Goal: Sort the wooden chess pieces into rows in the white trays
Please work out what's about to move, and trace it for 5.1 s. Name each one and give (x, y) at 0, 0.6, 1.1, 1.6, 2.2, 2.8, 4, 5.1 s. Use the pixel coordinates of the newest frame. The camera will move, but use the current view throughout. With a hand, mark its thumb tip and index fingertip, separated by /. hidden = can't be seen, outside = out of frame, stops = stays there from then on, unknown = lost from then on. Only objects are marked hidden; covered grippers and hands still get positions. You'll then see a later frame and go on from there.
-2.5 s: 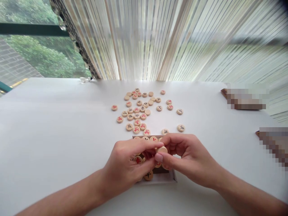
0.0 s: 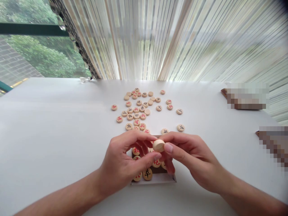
wooden chess piece with black 卒: (158, 145) (159, 149) (161, 152) (152, 172) (149, 176) stops
left hand: (159, 155)/(158, 142) (153, 150)/(160, 153) (147, 148)/(160, 153) (144, 141)/(154, 145) (144, 143)/(154, 145) (144, 143)/(156, 146) (131, 124)/(137, 122) (130, 121)/(135, 118)
right hand: (161, 145)/(155, 154) (157, 157)/(152, 149) (158, 161)/(158, 155) (153, 176)/(151, 174) (150, 178)/(145, 175) (150, 176)/(150, 182) (179, 114)/(180, 121) (168, 124)/(168, 128)

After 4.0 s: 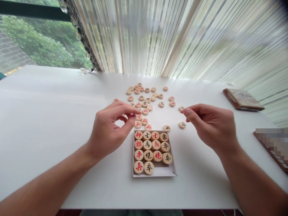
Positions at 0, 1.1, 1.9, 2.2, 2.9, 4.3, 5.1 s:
wooden chess piece with red 兵: (148, 127) (148, 127) (147, 126) (150, 125) (154, 124) (144, 116) (141, 116)
left hand: (135, 117)/(142, 116) (133, 115)/(138, 112) (130, 113)/(135, 112) (132, 114)/(136, 113) (133, 115)/(137, 114) (144, 121)/(144, 121) (144, 120)/(145, 119)
right hand: (183, 110)/(183, 117) (171, 119)/(170, 124) (145, 129)/(153, 127) (149, 127)/(154, 126) (155, 126)/(154, 125) (143, 122)/(144, 115) (141, 124)/(143, 118)

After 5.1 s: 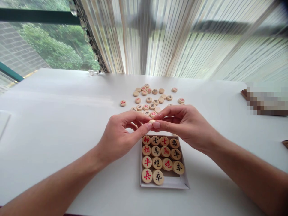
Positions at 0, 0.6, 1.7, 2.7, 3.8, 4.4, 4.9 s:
left hand: (153, 125)/(155, 124) (155, 125)/(157, 122) (156, 130)/(156, 113) (156, 132)/(158, 122) (155, 133)/(156, 123) (155, 134)/(155, 125) (153, 130)/(154, 119)
right hand: (152, 131)/(153, 123) (152, 131)/(154, 123) (153, 123)/(151, 116) (151, 131)/(154, 129) (149, 136)/(151, 130) (151, 136)/(145, 129) (154, 135)/(149, 119)

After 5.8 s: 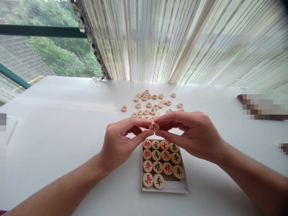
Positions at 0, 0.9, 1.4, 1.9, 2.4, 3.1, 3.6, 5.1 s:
wooden chess piece with red 兵: (154, 128) (154, 127) (156, 131) (156, 132) (155, 131) (156, 134) (156, 131) (171, 151)
left hand: (153, 133)/(154, 124) (154, 131)/(154, 126) (155, 138)/(160, 125) (158, 140)/(161, 130) (156, 139)/(159, 128) (158, 140)/(160, 132) (157, 139)/(158, 126) (154, 140)/(161, 140)
right hand: (156, 134)/(153, 127) (155, 133)/(150, 130) (154, 146)/(152, 136) (150, 137)/(155, 141) (154, 140)/(154, 139) (151, 144)/(154, 142) (154, 142)/(149, 136) (173, 160)/(171, 157)

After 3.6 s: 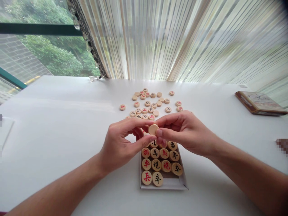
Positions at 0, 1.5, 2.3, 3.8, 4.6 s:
wooden chess piece with red 兵: (153, 130) (169, 149) (173, 179) (168, 179) (168, 179)
left hand: (154, 138)/(155, 125) (152, 138)/(159, 138) (151, 135)/(158, 136) (150, 134)/(157, 134) (136, 117)/(140, 115)
right hand: (151, 140)/(147, 135) (171, 157)/(169, 155) (182, 188)/(172, 184) (184, 188)/(173, 188) (156, 122)/(155, 124)

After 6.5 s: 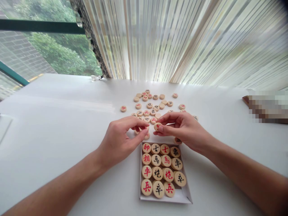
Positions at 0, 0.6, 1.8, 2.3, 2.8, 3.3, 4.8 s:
wooden chess piece with red 兵: (158, 127) (155, 132) (153, 130) (153, 128) (156, 132) (156, 139) (157, 139)
left hand: (146, 130)/(149, 128) (155, 136)/(156, 135) (154, 132)/(159, 124) (154, 134)/(156, 122) (157, 139)/(158, 128) (157, 145)/(161, 138) (157, 147)/(158, 136)
right hand: (156, 135)/(157, 126) (153, 142)/(158, 132) (155, 134)/(153, 127) (155, 134)/(152, 123) (151, 146)/(150, 127) (151, 145)/(155, 144) (154, 141)/(149, 142)

